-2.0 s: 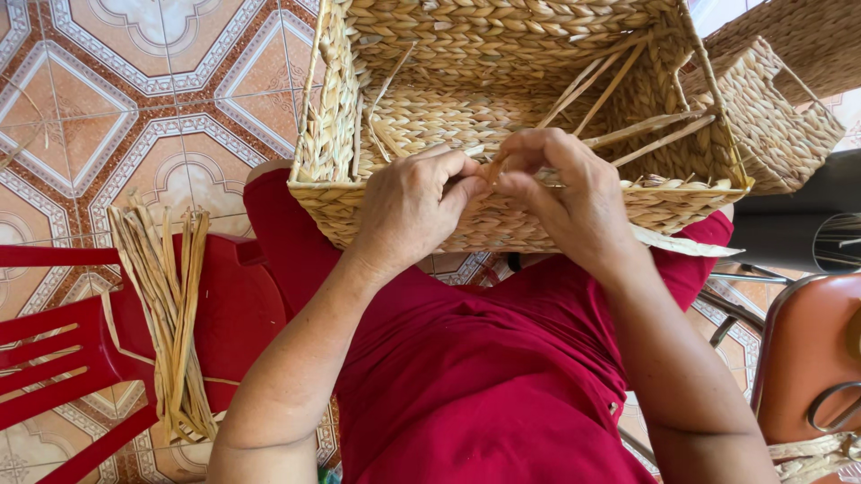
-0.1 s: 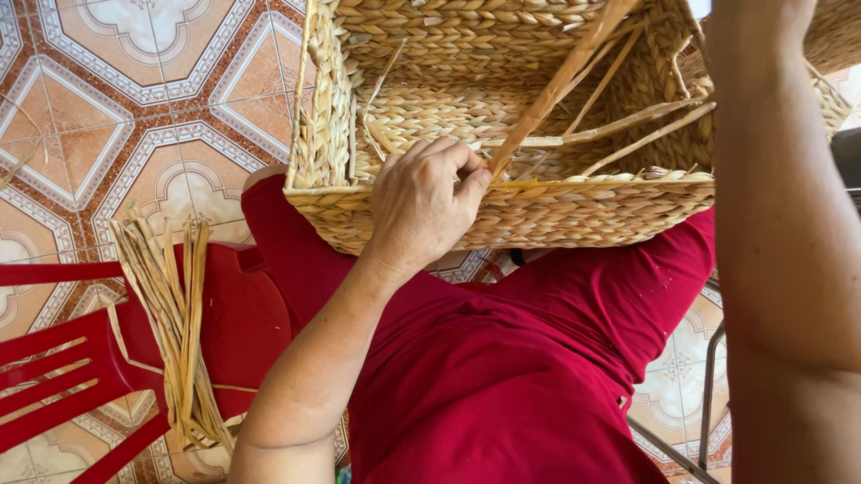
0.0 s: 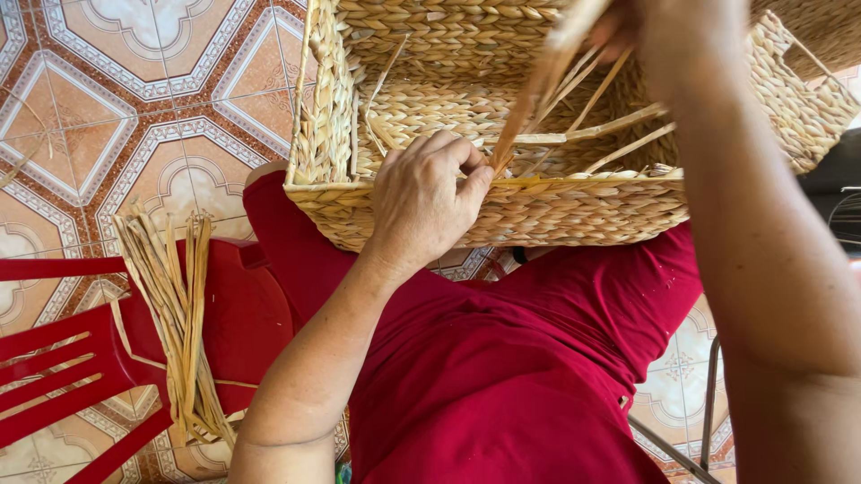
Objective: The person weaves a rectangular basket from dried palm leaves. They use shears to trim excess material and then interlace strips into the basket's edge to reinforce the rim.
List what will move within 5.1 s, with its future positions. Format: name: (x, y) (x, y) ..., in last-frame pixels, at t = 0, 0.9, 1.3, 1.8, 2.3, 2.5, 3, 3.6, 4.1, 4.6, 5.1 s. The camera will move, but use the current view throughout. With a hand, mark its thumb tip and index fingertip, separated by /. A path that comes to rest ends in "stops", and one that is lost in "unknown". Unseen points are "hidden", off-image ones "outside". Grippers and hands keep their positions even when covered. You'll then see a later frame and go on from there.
long dried leaf strip: (558, 56) (514, 52) (535, 76) (542, 83) (491, 95) (498, 93) (536, 348) (641, 265) (519, 29) (577, 56) (576, 59)
left hand: (491, 173)/(476, 175) (488, 175)/(472, 173) (486, 204)/(467, 181) (481, 205)/(468, 164) (487, 178)/(476, 176) (488, 174)/(476, 175) (483, 172)/(469, 175) (482, 190)/(489, 181) (495, 166)/(483, 172) (494, 178)/(489, 178) (498, 200)/(487, 172)

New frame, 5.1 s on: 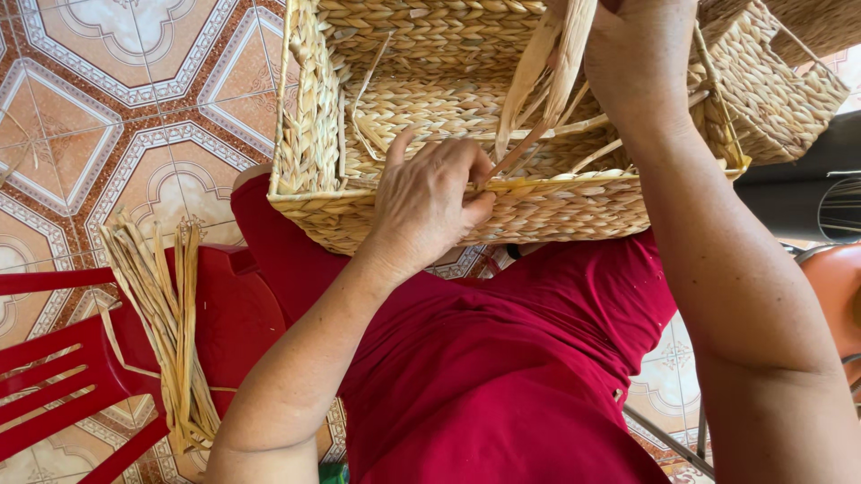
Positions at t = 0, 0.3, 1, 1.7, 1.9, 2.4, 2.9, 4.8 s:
long dried leaf strip: (562, 54) (549, 56) (542, 68) (519, 73) (507, 92) (498, 125) (530, 341) (606, 37)
left hand: (489, 197)/(477, 170) (490, 197)/(474, 157) (492, 202)/(477, 177) (483, 200)/(469, 178) (482, 183)/(469, 181) (480, 172)/(469, 179) (479, 173)/(466, 182) (483, 179)/(467, 186)
right hand: outside outside/(543, 4) (495, 64)/(504, 54) (488, 92)/(496, 91) (495, 115)/(499, 128) (499, 207)/(501, 188) (566, 294)/(555, 272) outside

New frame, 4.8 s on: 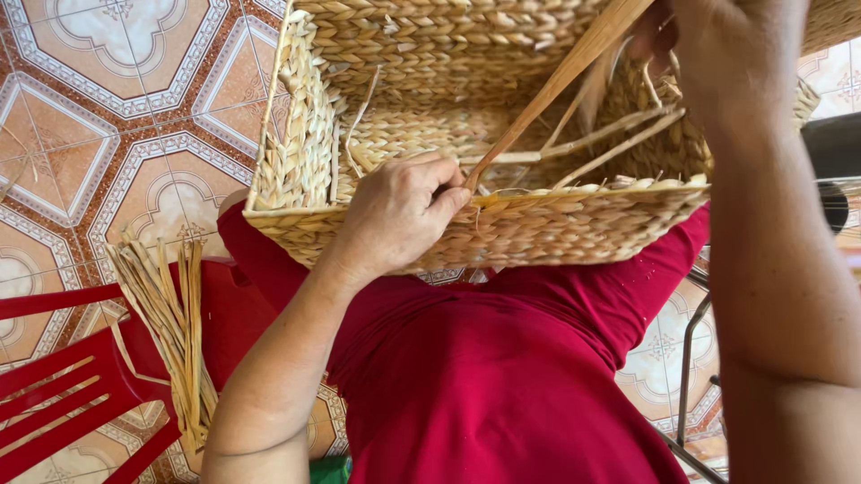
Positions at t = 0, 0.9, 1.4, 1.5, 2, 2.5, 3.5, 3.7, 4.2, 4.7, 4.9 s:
long dried leaf strip: (579, 60) (511, 96) (485, 125) (487, 124) (479, 133) (544, 290) (565, 67) (556, 91) (524, 103) (478, 128) (493, 172)
left hand: (469, 192)/(454, 199) (471, 221)/(454, 199) (472, 214)/(460, 197) (472, 207)/(461, 201) (475, 199)/(461, 197) (478, 195)/(452, 202) (474, 211)/(462, 200) (470, 217)/(463, 199) (471, 219)/(462, 186) (496, 206)/(473, 198) (484, 194)/(470, 209)
right hand: outside (502, 65)/(498, 83) (479, 111)/(476, 126) (492, 121)/(494, 125) (477, 246)/(494, 238) (508, 283)/(499, 262) unknown

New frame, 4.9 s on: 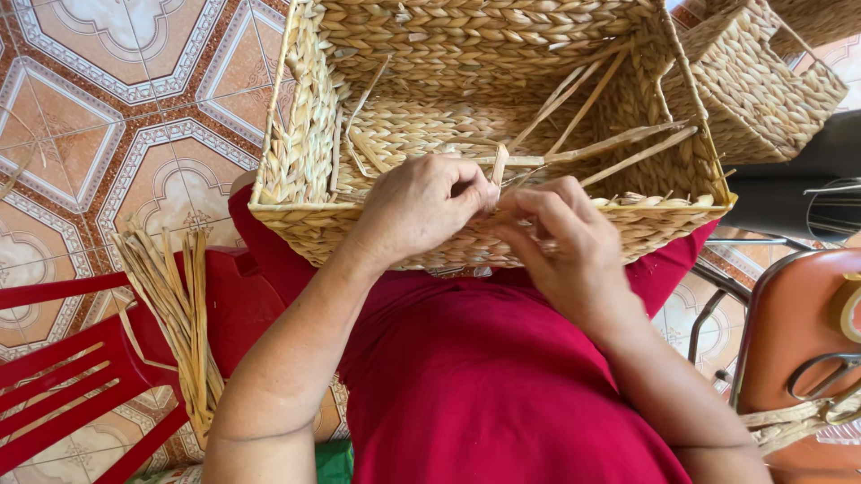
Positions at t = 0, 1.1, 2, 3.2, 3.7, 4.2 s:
long dried leaf strip: (499, 172) (484, 350) (639, 299) (669, 229) (619, 81) (583, 73)
left hand: (489, 193)/(475, 207) (488, 193)/(463, 198) (481, 220)/(483, 207) (199, 35)/(194, 9) (498, 202)/(491, 197) (495, 211)/(481, 200)
right hand: (500, 225)/(513, 193) (518, 286)/(513, 274) (621, 299)/(604, 288) (628, 256)/(601, 257) (664, 47)/outside outside/(610, 18)

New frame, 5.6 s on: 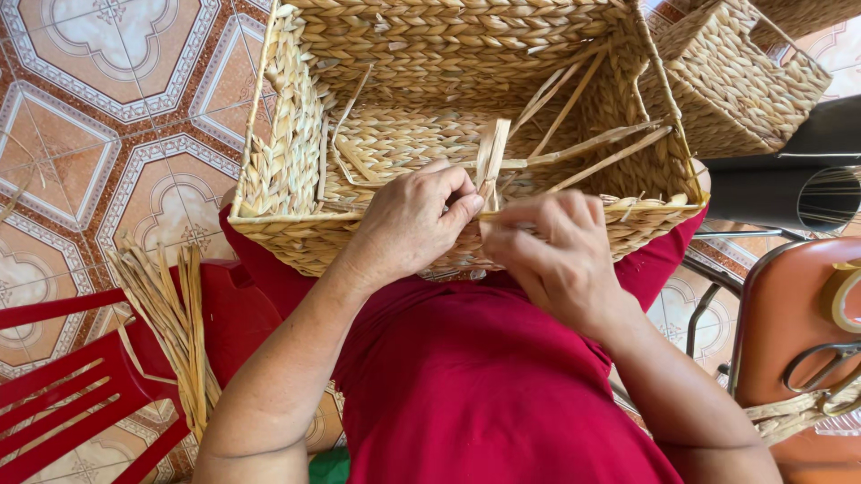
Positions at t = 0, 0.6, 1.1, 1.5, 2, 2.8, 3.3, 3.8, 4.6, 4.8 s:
long dried leaf strip: (492, 159) (593, 326) (580, 117) (505, 68) (526, 87) (484, 132) (559, 335) (630, 278) (544, 85) (548, 102)
left hand: (480, 198)/(463, 201) (482, 196)/(465, 196) (496, 223)/(475, 206) (492, 188)/(476, 191) (490, 196)/(468, 193) (492, 191)/(471, 194) (493, 191)/(466, 195) (486, 219)/(488, 208) (495, 206)/(486, 205) (492, 203)/(488, 199)
right hand: (494, 267)/(487, 252) (518, 280)/(508, 268) (538, 155)/(521, 155) (516, 21)/(502, 7) (532, 53)/(521, 83) (517, 201)/(515, 171) (585, 329)/(566, 304) (603, 281)/(585, 272) (568, 35)/(561, 23) (566, 61)/(554, 80)

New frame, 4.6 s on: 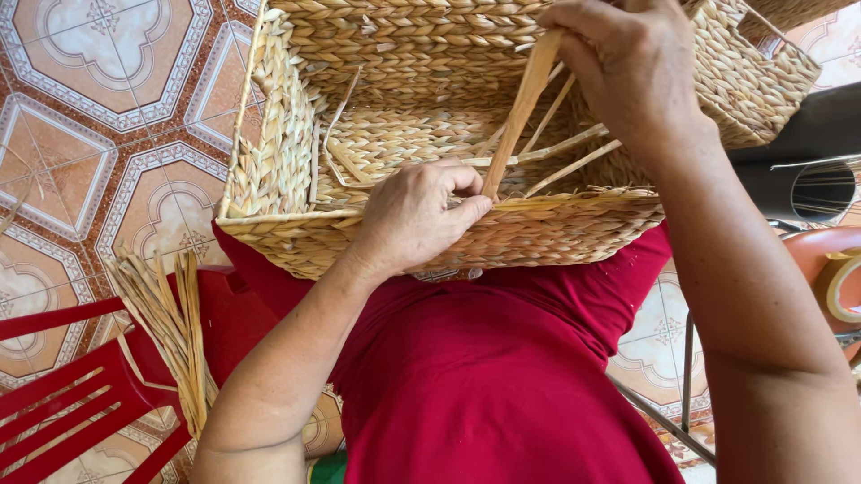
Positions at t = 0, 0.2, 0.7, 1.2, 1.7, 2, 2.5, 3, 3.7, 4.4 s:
long dried leaf strip: (531, 83) (536, 100) (514, 119) (504, 131) (499, 158) (500, 174) (543, 308) (567, 334) (542, 103) (509, 143)
left hand: (487, 205)/(479, 204) (484, 202)/(480, 199) (489, 222)/(475, 210) (491, 220)/(474, 200) (482, 210)/(476, 206) (487, 201)/(475, 206) (489, 199)/(474, 204) (484, 222)/(487, 210) (495, 213)/(480, 202) (488, 221)/(475, 183)
right hand: (554, 33)/(546, 20) (553, 59)/(542, 78) (530, 72)/(528, 97) (517, 92)/(519, 118) (529, 179)/(528, 151) (512, 263)/(512, 252) (526, 255)/(510, 243) (526, 297)/(516, 282) (562, 57)/(563, 48) (520, 106)/(509, 115)

